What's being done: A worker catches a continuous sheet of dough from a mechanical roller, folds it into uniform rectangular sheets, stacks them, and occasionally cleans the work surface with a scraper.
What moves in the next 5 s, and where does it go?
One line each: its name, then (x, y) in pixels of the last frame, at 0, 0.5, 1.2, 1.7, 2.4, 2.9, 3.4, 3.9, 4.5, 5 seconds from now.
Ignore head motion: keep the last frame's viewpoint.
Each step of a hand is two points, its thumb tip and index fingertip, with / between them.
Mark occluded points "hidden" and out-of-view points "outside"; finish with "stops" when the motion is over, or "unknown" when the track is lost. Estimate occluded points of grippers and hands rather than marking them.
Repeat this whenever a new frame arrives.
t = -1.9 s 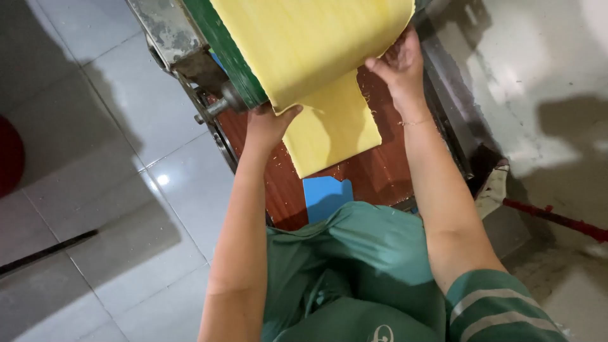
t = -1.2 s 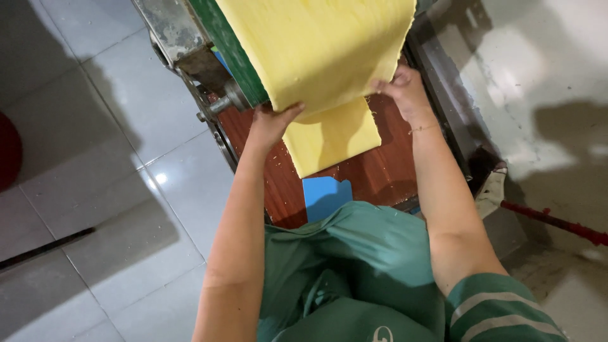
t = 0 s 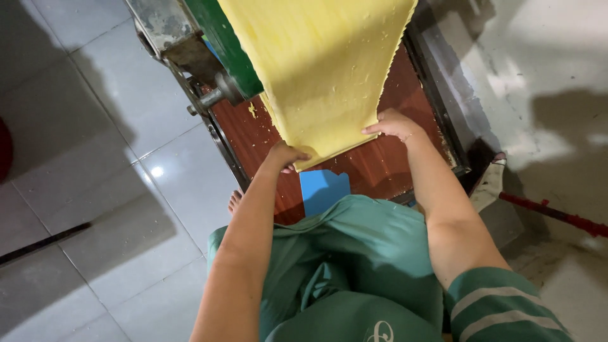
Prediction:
yellow dough sheet: (325, 85) (319, 88) (325, 78) (326, 79) (327, 87) (320, 91) (324, 81) (326, 108) (325, 115) (347, 124)
left hand: (308, 159)/(291, 153) (301, 150)/(277, 145) (308, 88)/(303, 85) (309, 99)/(270, 103) (311, 136)/(296, 138) (300, 141)/(290, 148) (294, 85)/(274, 72) (298, 121)/(284, 117) (298, 125)/(284, 136) (322, 118)/(308, 120)
right hand: (364, 134)/(379, 130) (360, 138)/(383, 136) (394, 43)/(393, 37) (373, 85)/(370, 81) (368, 124)/(377, 126) (361, 133)/(373, 133) (371, 49)/(388, 26) (359, 97)/(372, 99) (351, 104)/(359, 100) (374, 125)/(383, 120)

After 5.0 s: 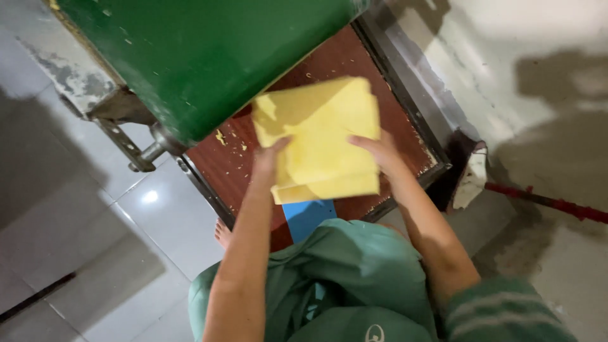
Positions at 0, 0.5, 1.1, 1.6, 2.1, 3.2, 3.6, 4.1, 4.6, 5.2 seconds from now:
yellow dough sheet: (318, 140) (400, 149) (392, 145) stops
blue plastic scraper: (310, 219) (310, 219) (316, 214) (291, 190) hidden (294, 106) (215, 159) (224, 175) (232, 191) (237, 197)
left hand: (291, 139)/(279, 141) (373, 144)/(354, 137) (297, 217)/(296, 186) (274, 176)/(276, 160) (253, 208)/(225, 158) (246, 205)/(210, 161) (245, 204)/(207, 160) (247, 204)/(208, 160) (243, 204)/(205, 159) (239, 205)/(206, 162)
right hand: (343, 140)/(353, 131) (410, 163)/(418, 165) (373, 187)/(372, 184) (299, 189)/(301, 162) (345, 67)/(344, 57) (283, 123)/(271, 122) (254, 157)/(233, 159) (289, 124)/(288, 123) (274, 199)/(267, 189) (268, 201)/(251, 195)

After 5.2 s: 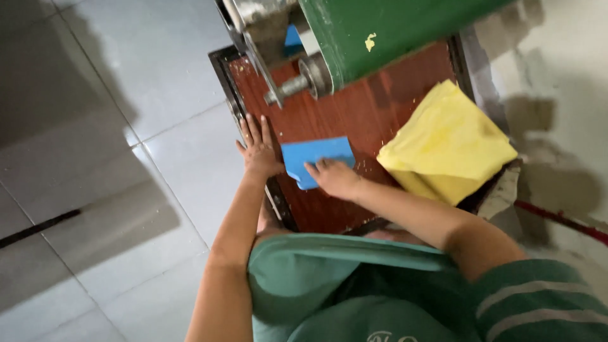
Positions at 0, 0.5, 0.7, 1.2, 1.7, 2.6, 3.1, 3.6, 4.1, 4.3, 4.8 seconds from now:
yellow dough sheet: (447, 144) (447, 144) (447, 144) (447, 144) (447, 144) (447, 144) (470, 149) (466, 153) (450, 147) stops
blue plastic scraper: (318, 160) (330, 172) (343, 155) (348, 182) (344, 154) (465, 228) (465, 208) (458, 220) (518, 195) (473, 154) (341, 194)
bunch of dough crumbs: (325, 157) (325, 157) (325, 157) (330, 165) (345, 147) (485, 221) (491, 199) hidden hidden hidden hidden
left hand: (285, 171)/(262, 119) (292, 172)/(265, 118) (296, 170)/(276, 127) (331, 192)/(327, 147) (328, 139)/(335, 120) (412, 179)/(441, 162) (511, 110)/(504, 104) (474, 150)/(485, 143) (414, 180)/(428, 166) (401, 202)/(401, 185) (323, 201)/(318, 202)
right hand: (318, 173)/(303, 163) (324, 188)/(320, 170) (350, 192)/(349, 181) (347, 188)/(357, 181) (356, 157)/(354, 144) (483, 242)/(477, 228) (492, 218)/(473, 202) (482, 226)/(468, 222) (535, 205)/(525, 192) (475, 171)/(475, 161) (377, 170)/(384, 153)

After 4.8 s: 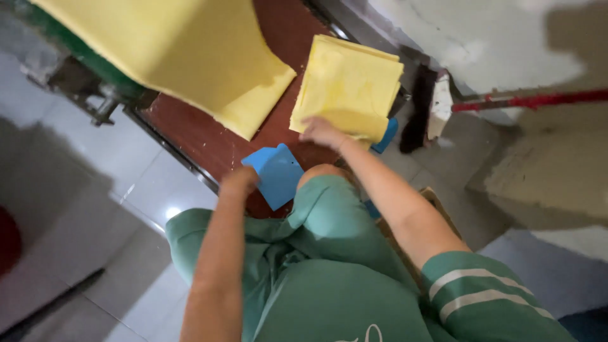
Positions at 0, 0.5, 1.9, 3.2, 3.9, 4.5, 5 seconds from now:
yellow dough sheet: (195, 52) (194, 49) (193, 46) (225, 63) (197, 45) (191, 40) (206, 42)
left hand: (252, 184)/(253, 187) (181, 91)/(178, 87) (201, 90)/(198, 84) (240, 127)/(234, 134) (213, 94)/(192, 96) (191, 70)/(196, 71) (205, 88)/(203, 91)
right hand: (297, 139)/(300, 122) (249, 16)/outside (259, 52)/(259, 43) (290, 94)/(292, 72) (241, 24)/outside (249, 7)/(261, 6) (268, 43)/(293, 33)

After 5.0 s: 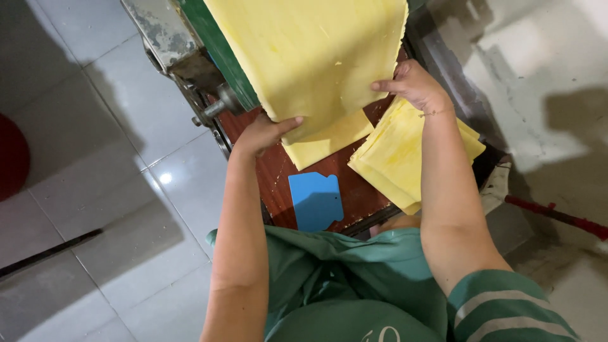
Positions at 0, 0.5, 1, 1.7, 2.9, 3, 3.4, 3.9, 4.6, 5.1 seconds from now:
yellow dough sheet: (325, 76) (321, 78) (318, 84) (310, 82) (322, 78) (324, 80) (325, 84) (322, 89) (316, 89) (311, 85)
left hand: (303, 119)/(290, 112) (309, 136)/(285, 130) (301, 151)/(288, 147) (295, 149)/(282, 142) (301, 120)/(295, 107) (307, 123)/(296, 112) (307, 129)/(295, 130) (310, 154)/(297, 140) (303, 157)/(290, 159) (282, 151)/(280, 150)
right hand: (371, 87)/(402, 88) (357, 111)/(377, 111) (357, 116)/(366, 115) (353, 126)/(363, 105) (378, 70)/(381, 66) (380, 77)/(377, 64) (373, 98)/(392, 101) (371, 116)/(383, 115) (354, 124)/(369, 115) (359, 112)/(380, 107)

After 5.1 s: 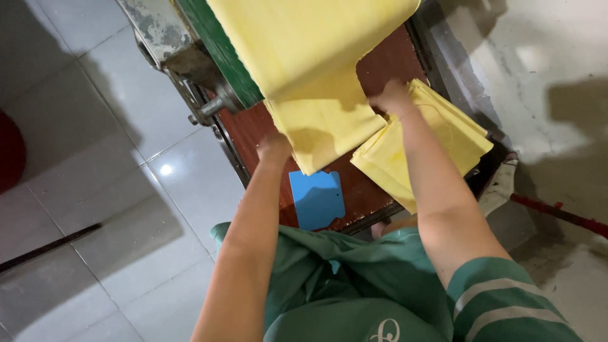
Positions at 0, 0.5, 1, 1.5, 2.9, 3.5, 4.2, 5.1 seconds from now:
yellow dough sheet: (313, 78) (318, 75) (323, 77) (327, 84) (316, 88) (315, 79) (326, 76) (324, 76)
left hand: (283, 147)/(281, 145) (299, 102)/(292, 91) (300, 102)/(298, 102) (310, 135)/(300, 120) (306, 164)/(298, 176) (296, 119)/(258, 100) (293, 115)/(283, 116) (309, 141)/(291, 132)
right hand: (363, 107)/(384, 102) (377, 40)/(382, 18) (382, 62)/(381, 53) (371, 98)/(401, 100) (353, 124)/(370, 113) (378, 68)/(410, 15) (389, 61)/(391, 43) (383, 104)/(396, 107)

